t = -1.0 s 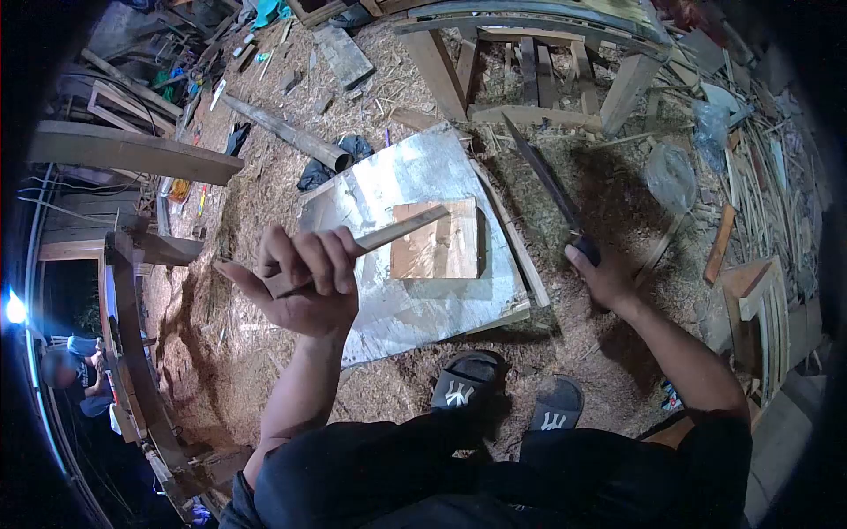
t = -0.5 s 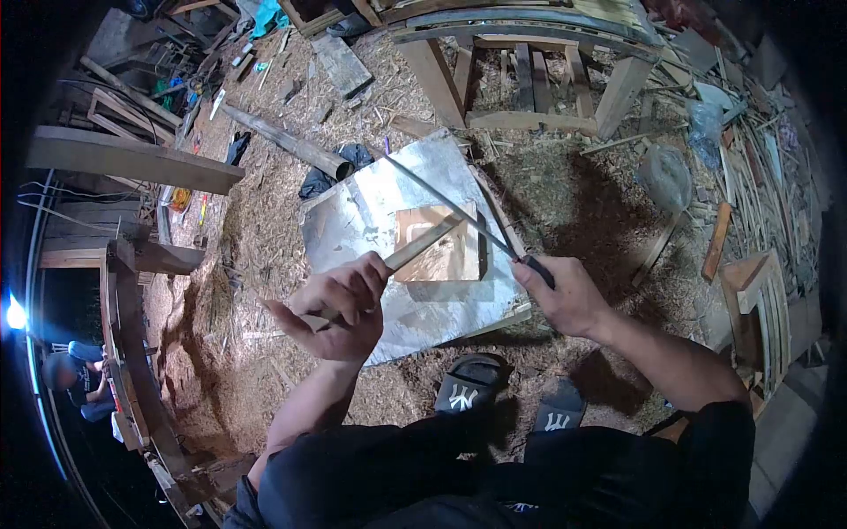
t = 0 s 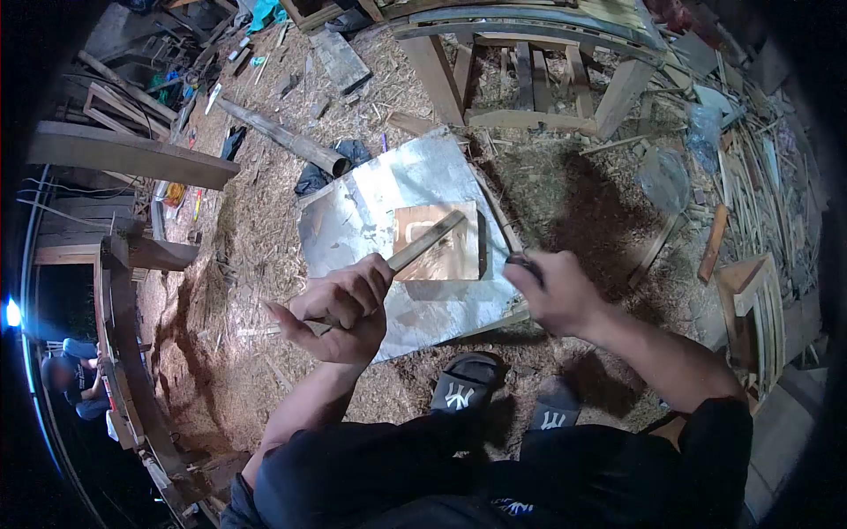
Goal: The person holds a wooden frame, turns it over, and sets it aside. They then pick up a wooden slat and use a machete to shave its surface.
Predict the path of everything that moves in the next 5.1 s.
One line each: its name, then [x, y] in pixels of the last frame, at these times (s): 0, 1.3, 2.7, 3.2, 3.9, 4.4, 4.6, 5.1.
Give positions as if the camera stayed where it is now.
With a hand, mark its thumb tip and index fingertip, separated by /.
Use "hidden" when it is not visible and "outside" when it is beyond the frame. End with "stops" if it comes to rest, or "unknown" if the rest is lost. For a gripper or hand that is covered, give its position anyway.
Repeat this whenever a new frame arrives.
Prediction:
narrow wooden slat: [388, 267] [392, 263] [399, 263] [370, 273] [387, 262] stops
machete with black handle: [487, 235] [462, 201] [463, 219] [464, 214] [451, 223] [451, 229] [458, 225] [467, 145]
left hand: [260, 305]/[345, 323] [260, 285]/[345, 310] [280, 272]/[353, 305] [234, 287]/[321, 314] [247, 284]/[338, 308] [247, 286]/[336, 306] [242, 283]/[349, 295] [248, 269]/[346, 295]
right hand: [506, 266]/[525, 284] [503, 243]/[531, 283] [502, 267]/[527, 291] [507, 245]/[529, 295] [490, 263]/[522, 295] [485, 275]/[516, 301] [496, 265]/[525, 301] [532, 257]/[536, 291]

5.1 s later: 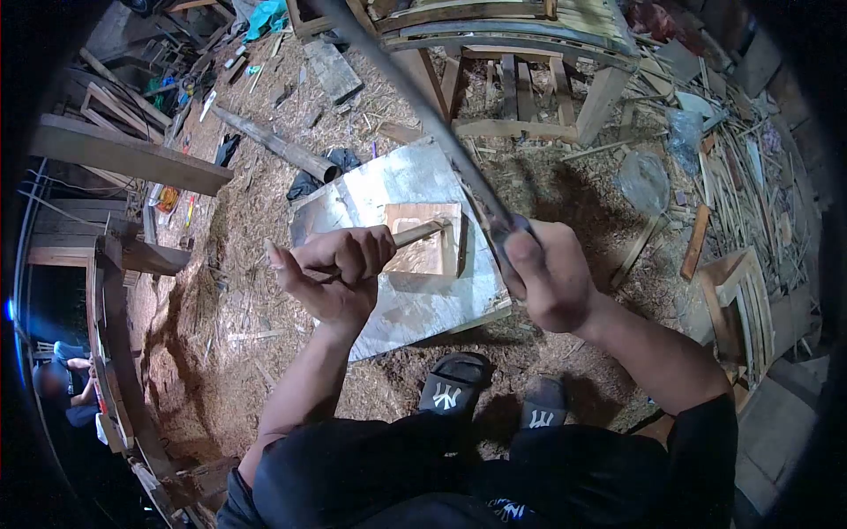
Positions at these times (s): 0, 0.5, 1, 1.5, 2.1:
machete with black handle: [447, 143] [453, 177] [467, 214] [443, 227] [450, 215]
left hand: [250, 249]/[337, 280] [243, 261]/[336, 279] [238, 265]/[331, 285] [248, 280]/[333, 300] [247, 277]/[334, 293]
right hand: [504, 236]/[513, 276] [496, 203]/[524, 275] [497, 235]/[520, 286] [482, 264]/[518, 303] [486, 251]/[517, 297]

